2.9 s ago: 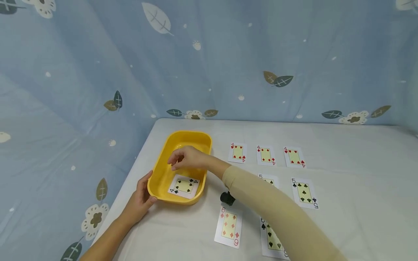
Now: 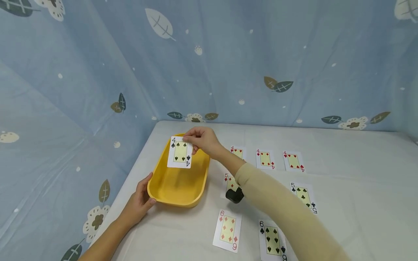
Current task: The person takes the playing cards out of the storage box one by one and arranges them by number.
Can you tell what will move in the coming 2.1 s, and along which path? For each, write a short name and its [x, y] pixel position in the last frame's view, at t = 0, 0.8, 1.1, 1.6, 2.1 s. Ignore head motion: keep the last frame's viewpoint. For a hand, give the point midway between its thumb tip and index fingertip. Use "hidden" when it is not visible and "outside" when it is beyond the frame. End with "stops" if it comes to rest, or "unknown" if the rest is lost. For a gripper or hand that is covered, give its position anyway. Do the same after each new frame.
four of spades playing card: [180, 152] [238, 151] [266, 147] [316, 146] hidden
right hand: [181, 140] [238, 137] [268, 134] [318, 133] unknown

